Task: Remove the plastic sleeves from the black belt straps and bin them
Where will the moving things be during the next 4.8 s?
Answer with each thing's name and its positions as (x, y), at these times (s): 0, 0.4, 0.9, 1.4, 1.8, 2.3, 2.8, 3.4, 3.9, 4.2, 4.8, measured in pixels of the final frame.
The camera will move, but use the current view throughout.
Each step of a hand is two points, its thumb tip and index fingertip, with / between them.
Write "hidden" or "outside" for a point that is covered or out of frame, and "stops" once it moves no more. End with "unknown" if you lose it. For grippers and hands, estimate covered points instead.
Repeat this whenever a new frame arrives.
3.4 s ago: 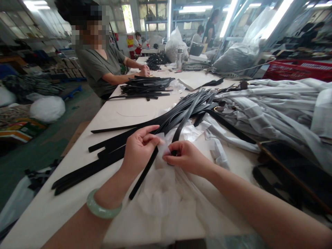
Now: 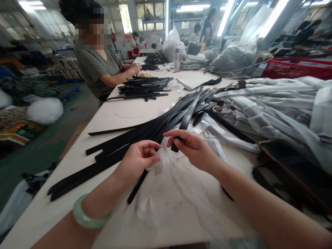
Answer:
black belt strap: (188, 118) (186, 119) (185, 117) (188, 116) (187, 117) (183, 120) (179, 120) (172, 132) (181, 128) (175, 134) (173, 133)
translucent plastic sleeve: (151, 181) (151, 178) (148, 180) (149, 179) (150, 179) (147, 180) (142, 186) (114, 206) outside outside (89, 242)
left hand: (163, 158)/(161, 150) (163, 158)/(158, 149) (161, 152)/(155, 140) (165, 160)/(158, 147) (166, 162)/(161, 148) (166, 158)/(161, 145) (166, 159)/(159, 144) (162, 157)/(161, 143) (182, 141)/(176, 126) (188, 140)/(181, 133) (180, 138)/(172, 128)
right hand: (174, 141)/(164, 137) (163, 158)/(165, 162) (166, 152)/(161, 156) (172, 149)/(160, 132) (172, 150)/(159, 137) (166, 161)/(154, 140) (179, 136)/(170, 121) (178, 143)/(176, 115) (197, 142)/(193, 106) (189, 153)/(174, 121) (182, 146)/(174, 119)

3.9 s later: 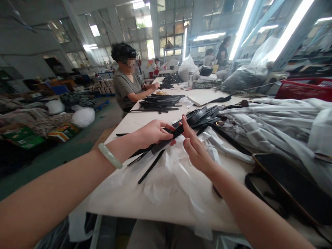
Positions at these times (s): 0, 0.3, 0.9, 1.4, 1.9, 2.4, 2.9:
black belt strap: (177, 131) (173, 135) (174, 135) (168, 141) (158, 152) (148, 154) (128, 173)
translucent plastic sleeve: (106, 181) (112, 195) (118, 189) (119, 196) (118, 195) (114, 188) (102, 190)
left hand: (177, 138)/(177, 131) (181, 139)/(179, 135) (178, 139)/(175, 133) (177, 137)/(174, 132) (173, 136)/(171, 128) (172, 137)/(172, 128) (170, 156)/(162, 153)
right hand: (184, 139)/(185, 118) (179, 145)/(174, 126) (177, 142)/(176, 126) (182, 139)/(177, 126) (185, 134)/(181, 123) (190, 129)/(189, 128) (182, 139)/(190, 147)

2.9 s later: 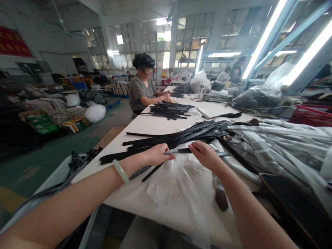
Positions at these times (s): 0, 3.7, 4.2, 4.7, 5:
black belt strap: hidden (225, 143) (211, 133) (191, 138) (196, 138)
translucent plastic sleeve: hidden hidden (213, 174) (162, 157) (169, 162)
left hand: (177, 159)/(168, 155) (188, 203)/(203, 189) (177, 147)/(176, 149) (170, 140)/(166, 143) (170, 138)/(167, 142)
right hand: (189, 145)/(196, 154) (235, 151)/(237, 151) (204, 131)/(199, 139) (176, 145)/(173, 151) (175, 152)/(180, 153)

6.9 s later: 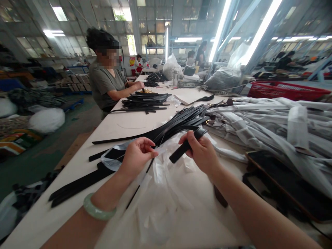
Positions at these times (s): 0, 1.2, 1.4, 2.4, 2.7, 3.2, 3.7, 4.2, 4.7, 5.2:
black belt strap: (197, 133) (193, 138) (195, 140) (178, 144) (175, 136) (177, 143) (180, 145) (175, 147) (159, 152) (160, 159)
translucent plastic sleeve: (110, 158) (115, 156) (123, 153) (108, 170) (102, 173) (106, 164) (110, 160) (86, 182) (62, 190) (67, 149)
left hand: (159, 154)/(154, 146) (163, 155)/(162, 147) (165, 154)/(162, 145) (160, 156)/(156, 168) (156, 155)/(154, 165) (162, 168)/(151, 160) (166, 161)/(154, 159) (154, 153)/(146, 160) (144, 152)/(131, 158) (159, 155)/(145, 153)
right hand: (187, 132)/(179, 145) (173, 145)/(167, 144) (170, 147)/(163, 145) (184, 132)/(180, 140) (168, 150)/(171, 152) (176, 143)/(173, 141) (171, 155)/(170, 149) (169, 149)/(167, 145) (170, 153)/(168, 151) (167, 161)/(168, 166)

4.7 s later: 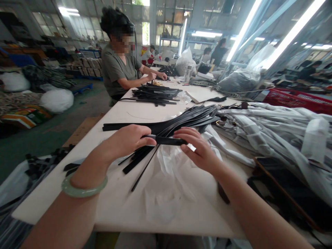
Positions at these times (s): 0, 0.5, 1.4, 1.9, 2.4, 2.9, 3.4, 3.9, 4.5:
black belt strap: (171, 141) (171, 149) (179, 141) (176, 131) (188, 142) (173, 149) (170, 150) (174, 152) (168, 144)
translucent plastic sleeve: (83, 160) (87, 124) (102, 139) (101, 132) (109, 136) (111, 137) (110, 137) (115, 143) (105, 137)
left hand: (157, 139)/(143, 143) (172, 143)/(156, 141) (154, 123)/(143, 131) (153, 126)/(144, 133) (164, 138)/(153, 144) (172, 143)/(159, 147) (171, 142)/(159, 146) (177, 146)/(161, 147) (158, 131)/(146, 138)
right hand: (183, 144)/(180, 142) (178, 151)/(178, 156) (192, 147)/(193, 146) (202, 134)/(197, 133) (212, 136)/(209, 137) (177, 149)/(179, 156) (177, 153)/(178, 157) (180, 154)/(178, 155) (178, 149)/(182, 150)

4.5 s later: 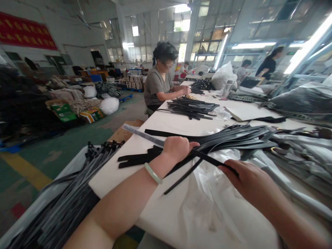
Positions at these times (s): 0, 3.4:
left hand: (199, 143)/(183, 147) (83, 151)/(72, 149)

